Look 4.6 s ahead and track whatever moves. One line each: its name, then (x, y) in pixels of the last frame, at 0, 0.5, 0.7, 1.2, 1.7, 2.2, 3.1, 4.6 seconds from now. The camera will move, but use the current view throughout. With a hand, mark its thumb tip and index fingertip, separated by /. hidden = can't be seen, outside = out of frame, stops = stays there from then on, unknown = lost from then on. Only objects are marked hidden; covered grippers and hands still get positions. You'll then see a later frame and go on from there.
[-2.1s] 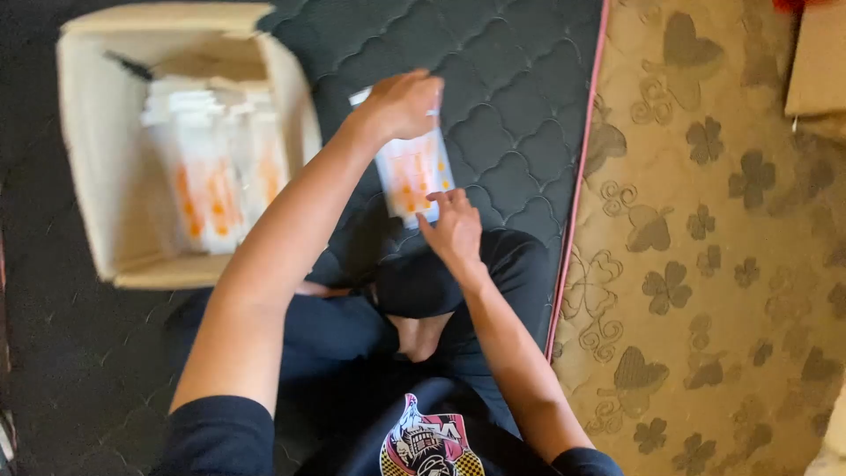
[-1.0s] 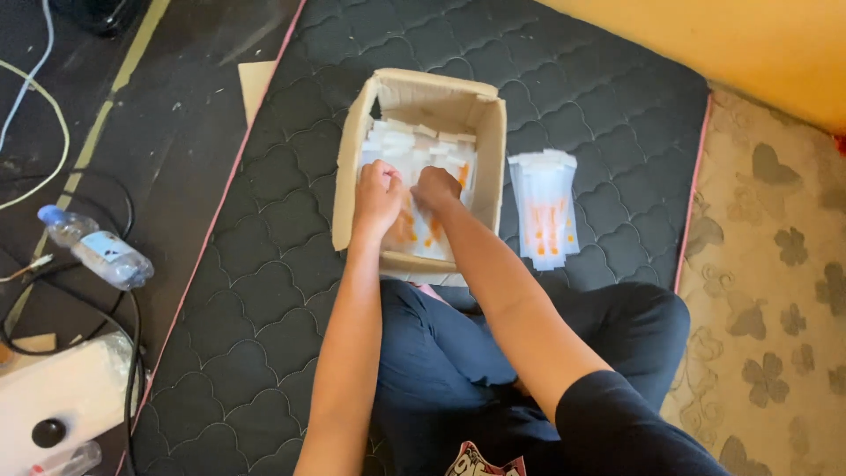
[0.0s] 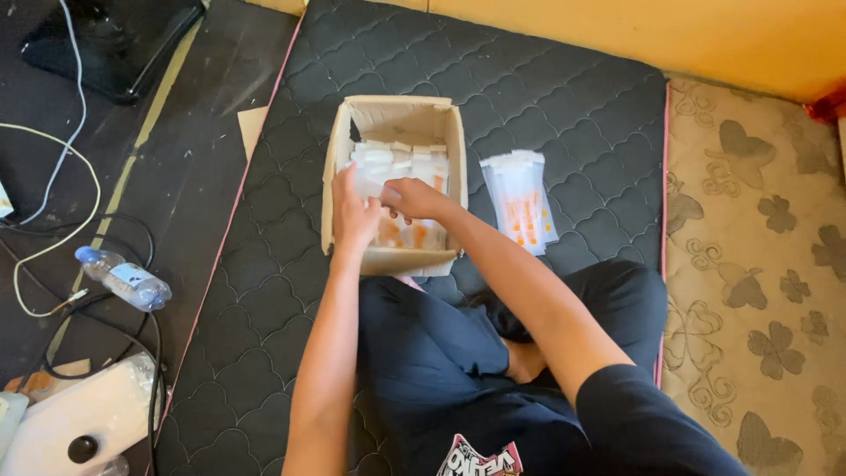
translucent plastic sleeve with orange print: (383, 198) (463, 250) (489, 268) (533, 280) (515, 278) (514, 266) (525, 283) (526, 291)
left hand: (373, 198)/(355, 164) (450, 245)/(446, 249) (469, 266)/(465, 270) (497, 275)/(494, 279) (476, 270)/(478, 280) (474, 260)/(472, 259) (485, 306)/(477, 297) (529, 228)/(528, 228)
right hand: (382, 199)/(383, 207) (463, 254)/(460, 243) (503, 270)/(501, 263) (584, 282)/(579, 271) (568, 282)/(566, 275) (570, 271)/(569, 266) (571, 261)/(573, 257) (523, 330)/(529, 296)

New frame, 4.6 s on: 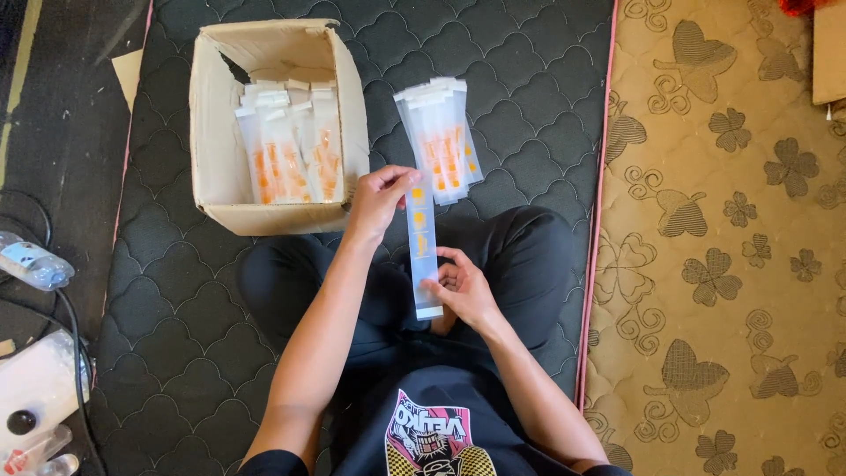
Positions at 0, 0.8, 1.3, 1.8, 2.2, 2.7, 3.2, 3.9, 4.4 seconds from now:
translucent plastic sleeve with orange print: (423, 245) (423, 245) (422, 244) (444, 231) (468, 232) (440, 229) (436, 223) (438, 223) (453, 227)
left hand: (418, 176)/(419, 175) (422, 177)/(423, 177) (421, 177)/(423, 176) (378, 211)/(379, 208) (397, 237)/(397, 234) (370, 234)/(370, 230) (365, 226)/(366, 223) (367, 228)/(368, 225) (388, 260)/(389, 257)
right hand: (424, 285)/(434, 249) (424, 283)/(436, 270) (423, 283)/(435, 270) (487, 240)/(492, 236) (414, 239)/(419, 248) (451, 227)/(455, 233) (477, 221)/(483, 223) (482, 220)/(486, 221) (485, 209)/(486, 207)

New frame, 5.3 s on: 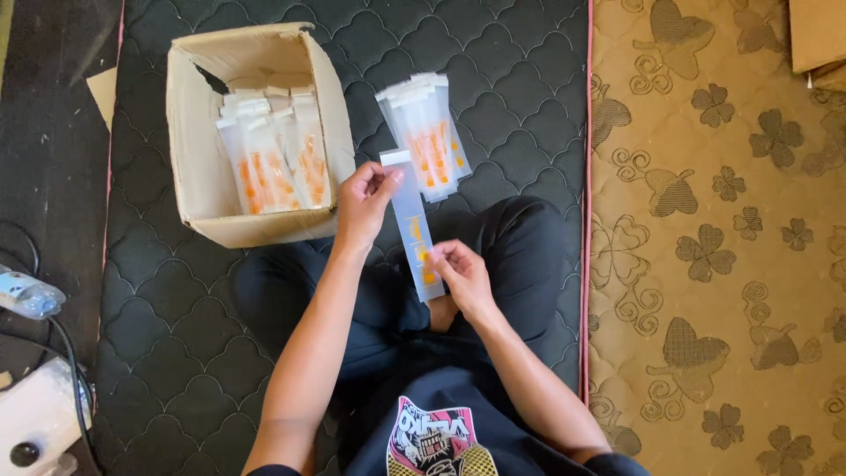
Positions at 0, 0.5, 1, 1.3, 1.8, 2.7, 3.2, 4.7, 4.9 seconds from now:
translucent plastic sleeve with orange print: (412, 225) (412, 219) (413, 213) (413, 214) (413, 225) (429, 227) (427, 229) (428, 228) (441, 225)
left hand: (401, 173)/(397, 180) (409, 165)/(405, 170) (405, 160)/(403, 164) (406, 161)/(405, 163) (410, 169)/(402, 170) (424, 206)/(425, 204) (412, 172)/(414, 172) (405, 167)/(408, 165) (379, 189)/(382, 189)
right hand: (434, 258)/(432, 252) (427, 283)/(427, 270) (430, 283)/(429, 276) (429, 284)/(426, 276) (426, 297)/(423, 296) (434, 213)/(445, 199) (428, 242)/(434, 233) (450, 276)/(452, 269) (490, 250)/(491, 244)

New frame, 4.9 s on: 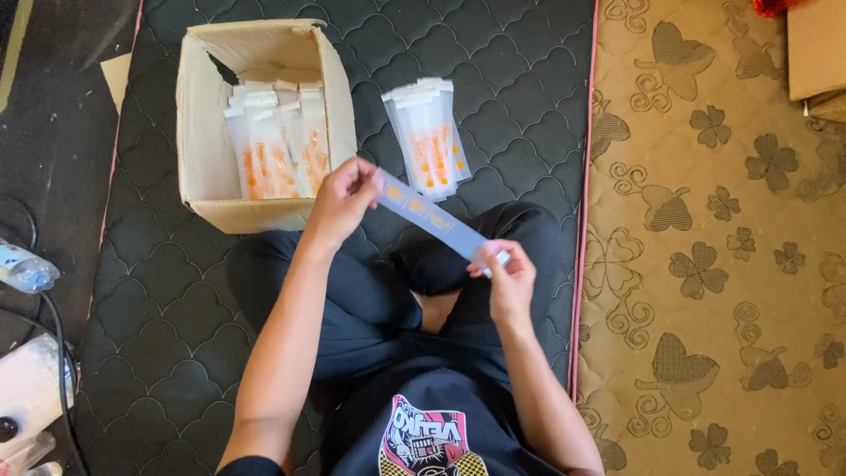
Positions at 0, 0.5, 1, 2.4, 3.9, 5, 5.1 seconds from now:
translucent plastic sleeve with orange print: (438, 222) (468, 247) (424, 222) (432, 219) (408, 217) (404, 228) (403, 227)
left hand: (380, 183)/(382, 182) (392, 241)/(394, 237) (354, 228)/(352, 227) (359, 234)/(359, 231) (398, 162)/(395, 172) (399, 176)/(396, 179) (396, 173)/(395, 177)
right hand: (485, 251)/(486, 245) (400, 239)/(401, 240) (465, 225)/(468, 226) (476, 215)/(479, 214) (417, 275)/(422, 265) (412, 291)/(415, 282) (411, 289)/(415, 281)

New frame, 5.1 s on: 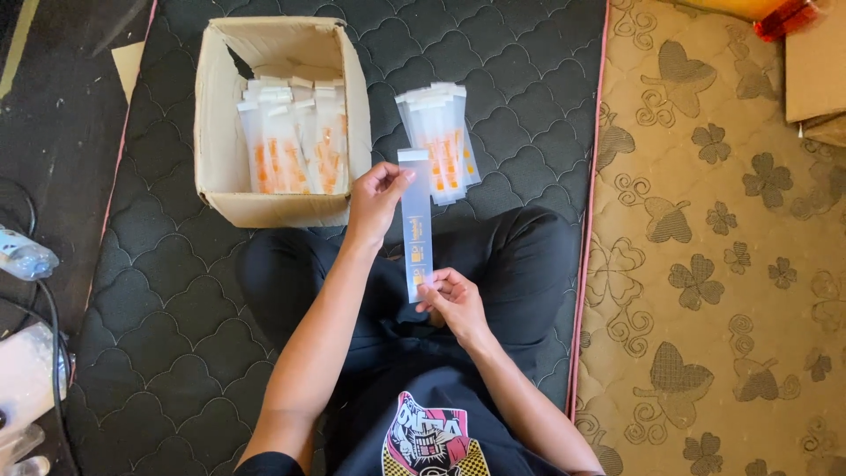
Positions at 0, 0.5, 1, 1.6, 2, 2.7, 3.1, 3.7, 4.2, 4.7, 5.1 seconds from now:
translucent plastic sleeve with orange print: (416, 226) (415, 224) (415, 218) (462, 248) (407, 224) (409, 216) (416, 220) (423, 218) (447, 244) (433, 234) (431, 228)
left hand: (414, 173)/(413, 176) (412, 171)/(410, 175) (397, 174)/(395, 178) (413, 247)/(410, 245) (359, 229)/(356, 228) (358, 216)/(355, 213) (365, 221)/(362, 217) (374, 225)/(371, 223) (429, 236)/(424, 214) (420, 169)/(420, 178) (425, 152)/(421, 161)
right hand: (421, 288)/(425, 281) (418, 287)/(423, 280) (446, 276)/(445, 270) (418, 239)/(421, 253) (469, 225)/(474, 226) (481, 220)/(481, 216) (488, 224)/(489, 224) (495, 212)/(495, 212) (454, 199)/(456, 190) (436, 227)/(440, 218) (446, 276)/(446, 271)

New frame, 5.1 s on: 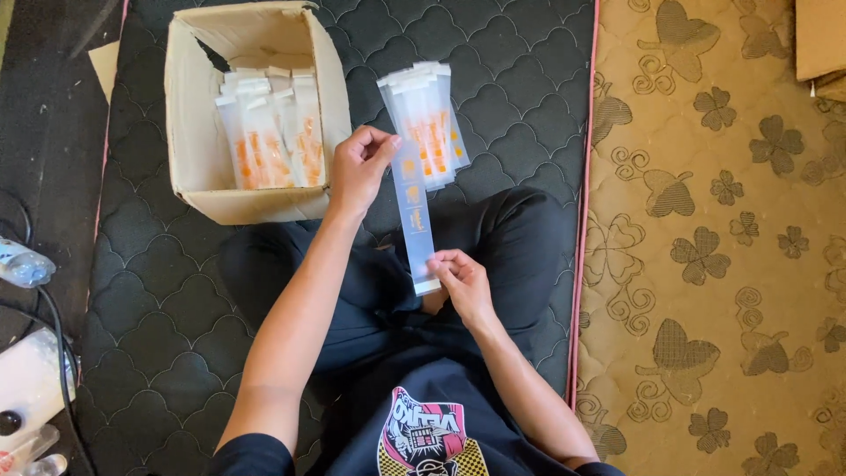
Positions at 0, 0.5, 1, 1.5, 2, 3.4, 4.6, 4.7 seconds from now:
translucent plastic sleeve with orange print: (414, 216) (418, 213) (414, 218) (438, 253) (427, 213) (419, 179) (397, 122) (397, 122)
left hand: (400, 137)/(397, 147) (409, 138)/(407, 146) (405, 137)/(402, 145) (412, 230)/(410, 234) (426, 188)/(419, 197) (406, 124)/(406, 127) (269, 71)/(269, 44) (242, 124)/(241, 107)
right hand: (434, 264)/(434, 259) (433, 268)/(431, 257) (430, 272)/(427, 272) (461, 243)/(456, 260) (430, 209)/(447, 193) (438, 240)/(438, 232) (313, 140)/(308, 132) (281, 140)/(278, 135)

